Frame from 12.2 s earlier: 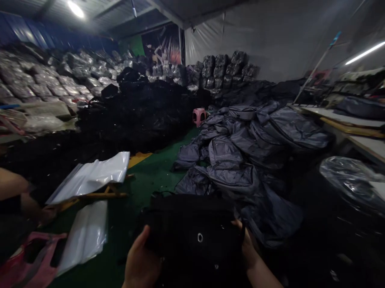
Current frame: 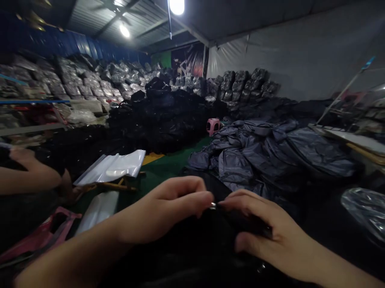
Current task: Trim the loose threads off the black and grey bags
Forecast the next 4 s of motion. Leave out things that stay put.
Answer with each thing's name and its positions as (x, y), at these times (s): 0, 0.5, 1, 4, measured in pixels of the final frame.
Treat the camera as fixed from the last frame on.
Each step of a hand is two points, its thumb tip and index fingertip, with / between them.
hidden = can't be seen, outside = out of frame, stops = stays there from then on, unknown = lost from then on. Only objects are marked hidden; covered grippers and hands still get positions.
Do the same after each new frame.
black bag with grey lining: (192, 244) (208, 233) (241, 220) (218, 228)
thread snips: (257, 225) (288, 194) (360, 203) (278, 174)
left hand: (211, 201)/(195, 213) (194, 191)/(180, 203) (168, 176)/(167, 182) (182, 214)/(180, 207)
right hand: (234, 240)/(226, 213) (262, 205)/(275, 204) (323, 210)/(333, 205) (253, 179)/(261, 192)

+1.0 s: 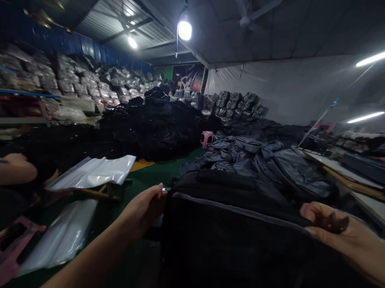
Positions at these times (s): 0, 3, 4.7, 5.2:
black bag with grey lining: (235, 236) (212, 244) (181, 238) (184, 236)
thread snips: (333, 222) (268, 192) (232, 217) (192, 272)
left hand: (165, 188)/(164, 193) (175, 228)/(173, 221) unknown
right hand: (305, 228)/(312, 223) (247, 196)/(253, 208) (217, 224)/(220, 236) (182, 272)/(174, 274)

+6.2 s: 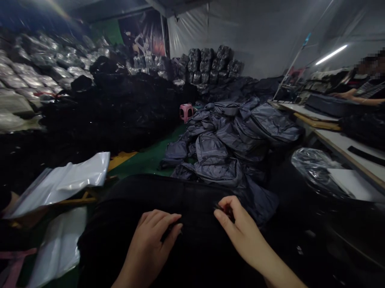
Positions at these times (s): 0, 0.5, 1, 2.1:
black bag with grey lining: (177, 228) (164, 232) (156, 239) (159, 237)
thread snips: (227, 211) (197, 223) (187, 253) (203, 222)
left hand: (178, 227)/(181, 218) (173, 235)/(179, 228) (167, 226)/(169, 221) (176, 232)/(182, 226)
right hand: (219, 211)/(221, 209) (193, 226)/(194, 226) (170, 269)/(185, 256) (199, 227)/(199, 221)

